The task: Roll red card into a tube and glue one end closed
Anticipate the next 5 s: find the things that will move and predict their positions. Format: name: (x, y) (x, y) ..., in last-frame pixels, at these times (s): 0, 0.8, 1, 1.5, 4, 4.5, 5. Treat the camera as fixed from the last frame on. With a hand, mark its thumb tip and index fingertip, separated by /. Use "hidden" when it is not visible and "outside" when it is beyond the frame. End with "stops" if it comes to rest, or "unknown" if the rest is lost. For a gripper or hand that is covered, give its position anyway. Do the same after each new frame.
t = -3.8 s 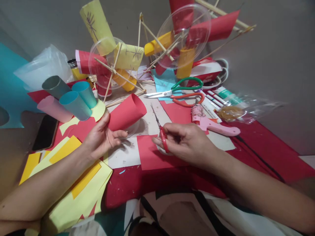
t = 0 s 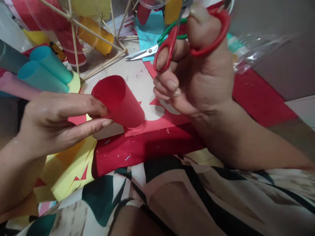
red card tube: hidden (135, 118) (135, 117) (136, 116) hidden (137, 115) (149, 110)
small red-handled scissors: (183, 26) (199, 14) (193, 16) (183, 34) hidden hidden (200, 21)

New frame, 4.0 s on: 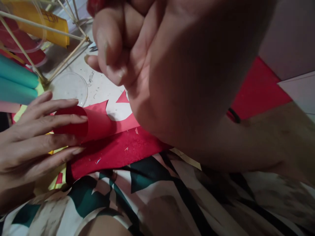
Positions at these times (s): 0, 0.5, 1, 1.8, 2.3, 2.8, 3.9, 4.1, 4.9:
red card tube: hidden (83, 126) (84, 125) (42, 92) (20, 91) outside stops
small red-handled scissors: hidden hidden (94, 9) hidden (9, 115) (27, 133) hidden hidden hidden
red card sheet with round cutout: (116, 125) (116, 125) (116, 125) (116, 125) (116, 125) (116, 125) (116, 125) (116, 125) (75, 128)

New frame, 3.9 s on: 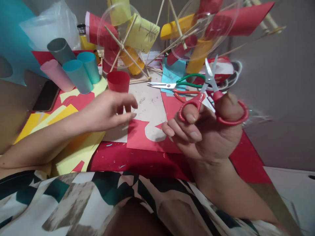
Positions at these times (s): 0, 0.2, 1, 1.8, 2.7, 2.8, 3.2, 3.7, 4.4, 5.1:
small red-handled scissors: (209, 92) (218, 91) (231, 94) (148, 132) (155, 124) (153, 124) (149, 124) (159, 117) (230, 111) (232, 122)
red card sheet with round cutout: (140, 137) (140, 137) (140, 128) (102, 91) (114, 101) (114, 102) (102, 94) (103, 86) (149, 125) (149, 125)
small red card scrap: hidden hidden hidden hidden (152, 89) (161, 83) (152, 101) (134, 115) (122, 124) (117, 124)
left hand: (134, 115)/(136, 110) (131, 127)/(131, 122) (132, 119)/(129, 114) (67, 79)/(59, 60) (96, 84)/(94, 72) (96, 84)/(100, 82) (128, 109)/(122, 117) (124, 107)/(116, 111) (125, 126)/(127, 111) (117, 126)/(116, 120)
right hand: (227, 84)/(195, 122) (238, 83)/(198, 124) (254, 92)/(202, 126) (150, 148)/(140, 152) (145, 139)/(159, 149) (141, 141)/(163, 148) (139, 145)/(159, 149) (148, 129)/(161, 145) (216, 118)/(186, 140) (216, 132)/(185, 150)

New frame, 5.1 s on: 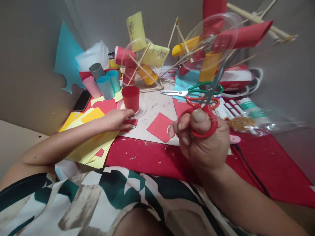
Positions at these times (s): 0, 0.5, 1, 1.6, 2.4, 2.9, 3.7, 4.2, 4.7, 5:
red card tube: (131, 99) (131, 99) (131, 99) (131, 99) (131, 99) (129, 100) (139, 137) stops
small red-handled scissors: (206, 105) (189, 100) (143, 132) (154, 136) (166, 119) (174, 115) (174, 111) stops
left hand: (132, 124)/(131, 120) (123, 120)/(122, 122) (120, 154)/(126, 137) (161, 127)/(145, 135) (150, 112)/(150, 113) (128, 99)/(130, 100) (142, 127)/(141, 122) (142, 131)/(143, 125) stops
right hand: (194, 111)/(180, 131) (172, 104)/(171, 116) (132, 143)/(154, 146) (158, 147)/(145, 150) (165, 116)/(164, 128) (175, 108)/(178, 108) (149, 124)/(148, 123) (148, 128)/(145, 128) stops

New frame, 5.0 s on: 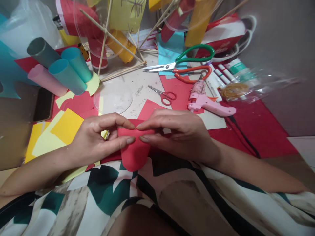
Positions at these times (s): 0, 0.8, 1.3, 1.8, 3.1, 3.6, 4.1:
red card tube: (134, 147) (136, 146) (136, 146) (136, 144) (135, 141) (135, 139) (133, 139)
left hand: (135, 140)/(133, 130) (136, 143)/(131, 136) (135, 142)/(132, 140) (136, 142)/(135, 138) (134, 145)/(134, 143) (134, 143)/(136, 144) (132, 141)/(133, 137)
right hand: (139, 138)/(137, 134) (141, 138)/(139, 138) (141, 139)/(138, 139) (139, 143)/(139, 141) (140, 146)/(139, 142) (143, 143)/(142, 145) (142, 136)/(143, 141)

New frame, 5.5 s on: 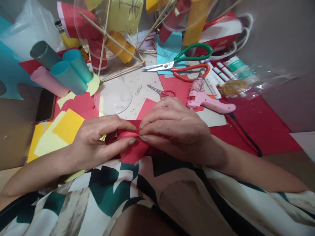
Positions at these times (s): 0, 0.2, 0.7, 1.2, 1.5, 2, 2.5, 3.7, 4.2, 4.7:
left hand: (136, 139)/(135, 134) (136, 139)/(134, 134) (135, 141)/(131, 140) (134, 141)/(132, 141) (135, 142)/(136, 134) (135, 144)/(135, 137) (134, 146)/(136, 135) (134, 145)/(134, 142) (133, 144)/(132, 141) (132, 145)/(128, 146)
right hand: (141, 137)/(142, 138) (142, 135)/(144, 138) (142, 139)/(145, 141) (139, 144)/(143, 139) (143, 138)/(145, 139) (139, 142)/(143, 142) (138, 142)/(140, 140) (135, 145)/(140, 140) (135, 145)/(138, 139) (136, 143)/(137, 143)

